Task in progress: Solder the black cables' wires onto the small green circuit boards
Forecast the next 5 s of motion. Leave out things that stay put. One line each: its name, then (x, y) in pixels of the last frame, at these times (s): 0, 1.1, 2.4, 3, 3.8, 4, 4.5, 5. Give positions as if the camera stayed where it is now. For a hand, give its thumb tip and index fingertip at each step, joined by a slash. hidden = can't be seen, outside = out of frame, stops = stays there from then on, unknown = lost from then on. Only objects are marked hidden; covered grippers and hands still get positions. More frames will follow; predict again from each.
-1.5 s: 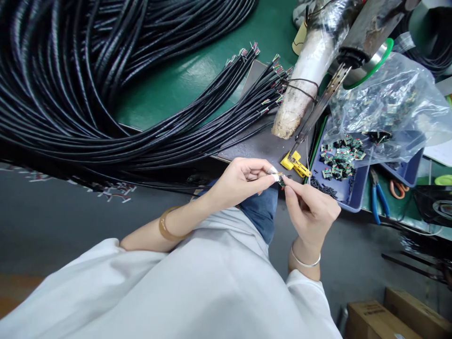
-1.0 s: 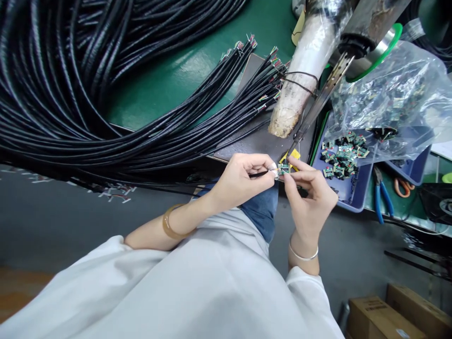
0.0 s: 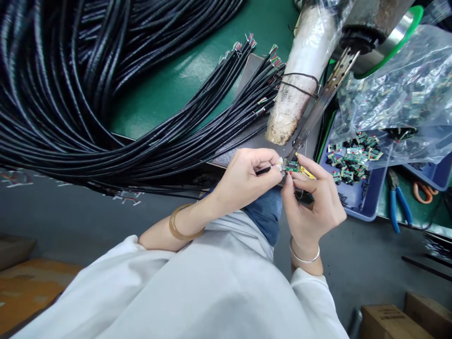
black cable with stripped wires: (263, 170) (263, 169) (256, 183) (256, 185) (257, 182) (254, 181) (258, 170) (260, 165)
small green circuit board: (292, 167) (293, 166) (290, 178) (287, 188) (287, 185) (287, 182) (287, 170) (289, 167)
thin silver solder wire: hidden hidden (314, 154) (310, 155) (319, 167) (312, 158) hidden hidden
left hand: (281, 169)/(273, 180) (281, 168)/(274, 178) (279, 184)/(278, 185) (280, 190)/(276, 192) (276, 188)/(270, 193) (276, 183)/(273, 190) (275, 173)/(268, 182) (276, 171)/(273, 182)
right hand: (287, 178)/(290, 187) (288, 176)/(290, 184) (283, 199)/(278, 184) (292, 193)/(286, 183) (338, 206)/(363, 200) (298, 191)/(299, 190) (288, 179)/(291, 183) (289, 176)/(289, 181)

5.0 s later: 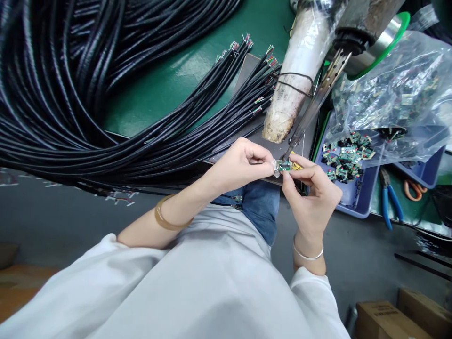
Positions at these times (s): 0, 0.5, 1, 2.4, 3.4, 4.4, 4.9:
black cable with stripped wires: (257, 163) (261, 160) (260, 160) (253, 177) (261, 165) (262, 181) (251, 188)
small green circuit board: (285, 166) (291, 162) (288, 164) (280, 177) (289, 165) (295, 185) (290, 196)
left hand: (273, 170)/(269, 180) (277, 165)/(271, 177) (275, 167)/(270, 178) (269, 179)/(265, 189) (277, 165)/(270, 174) (282, 187)/(279, 185) (277, 194)/(274, 196)
right hand: (285, 174)/(286, 179) (289, 172)/(289, 175) (286, 177)/(288, 185) (300, 190)/(306, 183) (288, 178)/(290, 182) (299, 182)/(303, 185) (301, 198)/(308, 196)

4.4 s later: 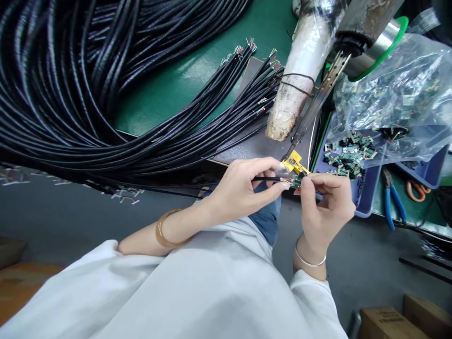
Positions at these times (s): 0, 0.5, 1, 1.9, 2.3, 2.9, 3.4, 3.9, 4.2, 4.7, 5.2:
black cable with stripped wires: (264, 179) (254, 186) (248, 187) (254, 187) (254, 186) (255, 180) (256, 172) (260, 164) stops
small green circuit board: (297, 183) (292, 193) (288, 186) hidden hidden (285, 183) (284, 175) (288, 168) stops
thin silver solder wire: hidden (311, 163) (310, 162) (307, 157) (310, 160) (326, 173) (301, 153) hidden hidden hidden hidden
left hand: (284, 185)/(282, 182) (279, 191)/(276, 193) (272, 189)/(269, 193) (271, 190)/(268, 196) (273, 191)/(266, 198) (277, 182)/(274, 188) (276, 175)/(277, 179) (277, 167)/(281, 174) (277, 162)/(280, 171) (277, 164)/(280, 172) (279, 166)/(274, 176)
right hand: (301, 180)/(305, 183) (303, 196)/(309, 193) (281, 198)/(277, 183) (279, 196)/(273, 183) (283, 196)/(278, 190) (353, 211)/(364, 203) (288, 182)/(290, 184) (288, 179)/(290, 182) (288, 175)/(290, 176) (289, 177)/(289, 180) (289, 176)/(289, 181)

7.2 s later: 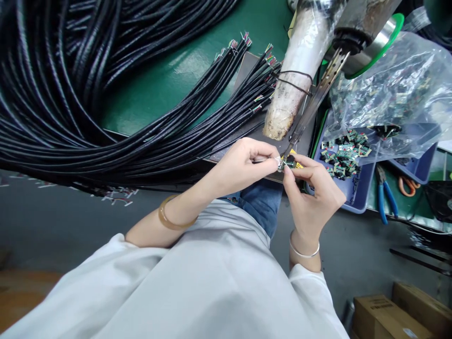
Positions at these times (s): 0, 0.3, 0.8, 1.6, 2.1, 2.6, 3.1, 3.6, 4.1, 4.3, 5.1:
black cable with stripped wires: (260, 161) (259, 160) (257, 162) (260, 199) (237, 190) (250, 182) (258, 190) (261, 190) (247, 180) (248, 176) (262, 170)
small green circuit board: (289, 163) (289, 162) (285, 168) (276, 180) (270, 186) (286, 175) (287, 171) (290, 182) (284, 177) (284, 172) (288, 162)
thin silver solder wire: hidden hidden hidden (297, 166) (307, 161) (318, 156) (301, 150) (307, 156) (311, 165) (305, 154) hidden
tiny black heat-shrink sleeve: hidden hidden hidden hidden hidden (329, 189) (283, 180) hidden hidden hidden hidden
left hand: (275, 164)/(268, 175) (277, 163)/(270, 174) (275, 167)/(266, 177) (260, 198)/(256, 207) (258, 193)/(263, 188) (270, 182)/(265, 191) (271, 182)/(270, 191) (271, 189)/(272, 197) (272, 180)/(270, 178) (272, 176)/(267, 175) (271, 161)/(270, 171)
right hand: (288, 171)/(288, 177) (288, 170)/(287, 176) (285, 177)/(285, 185) (265, 199)/(265, 195) (324, 173)/(324, 173) (325, 187)/(329, 186) (290, 180)/(284, 183) (298, 181)/(302, 178) (335, 198)/(351, 188) (312, 187)/(318, 185) (287, 173)/(287, 175)

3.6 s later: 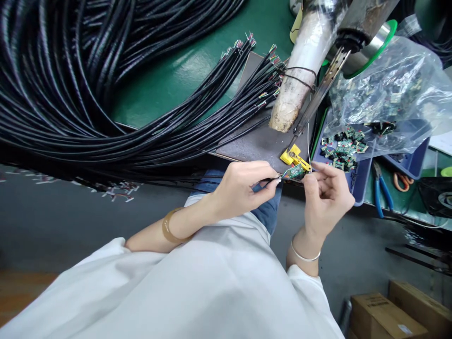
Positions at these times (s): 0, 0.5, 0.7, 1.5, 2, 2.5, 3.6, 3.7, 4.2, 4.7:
black cable with stripped wires: (266, 181) (252, 171) (254, 167) (267, 161) (268, 163) (268, 163) (232, 187) (232, 187) (232, 187) hidden
small green circuit board: (294, 172) (288, 167) (288, 164) (292, 153) (294, 152) (292, 153) (252, 193) (252, 193) (252, 193) hidden
thin silver solder wire: (309, 149) (314, 156) (307, 146) hidden hidden hidden (343, 149) (332, 141) hidden hidden
black cable with stripped wires: hidden hidden hidden hidden hidden hidden hidden hidden (224, 116) (268, 185)
left hand: (275, 181)/(276, 188) (276, 172)/(274, 170) (275, 168)/(271, 167) (276, 153)/(274, 163) (280, 152)/(274, 165) (277, 153)/(275, 163) (249, 183)/(250, 185) (247, 162)/(248, 163) (230, 119)/(229, 118) (279, 194)/(282, 193)
right hand: (300, 173)/(303, 171) (336, 185)/(351, 175) (314, 177)/(320, 174) (290, 165)/(291, 166) (290, 163)/(293, 166) (288, 163)/(291, 166) (356, 200)/(361, 195) (343, 175)/(348, 176) (325, 154)/(328, 160) (334, 158)/(336, 163)

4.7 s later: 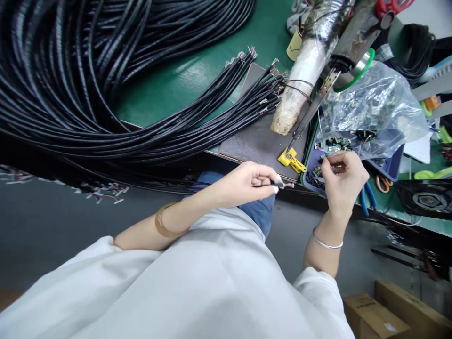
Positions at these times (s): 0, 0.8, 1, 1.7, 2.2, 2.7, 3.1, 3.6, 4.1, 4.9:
black cable with stripped wires: (268, 184) (263, 174) (263, 174) (259, 168) (264, 160) (265, 156) (266, 157) (266, 159) (264, 161) (267, 165)
small green circuit board: (312, 158) (297, 162) (288, 167) (293, 161) (289, 155) (291, 151) (295, 148) (293, 151) (286, 155) (291, 161)
left hand: (279, 192)/(281, 191) (282, 175)/(278, 176) (281, 176)/(278, 179) (277, 169)/(270, 175) (282, 158)/(277, 167) (285, 153)/(275, 165) (283, 153)/(279, 164) (282, 156)/(280, 167) (277, 160)/(277, 169) (278, 164)/(279, 174)
right hand: (327, 161)/(328, 166) (297, 176)/(300, 177) (293, 176)/(294, 176) (297, 175)/(301, 175) (287, 169)/(288, 169) (289, 165)/(291, 168) (288, 164)/(289, 165) (287, 163)/(289, 163) (283, 169)/(285, 172) (294, 166)/(297, 167)

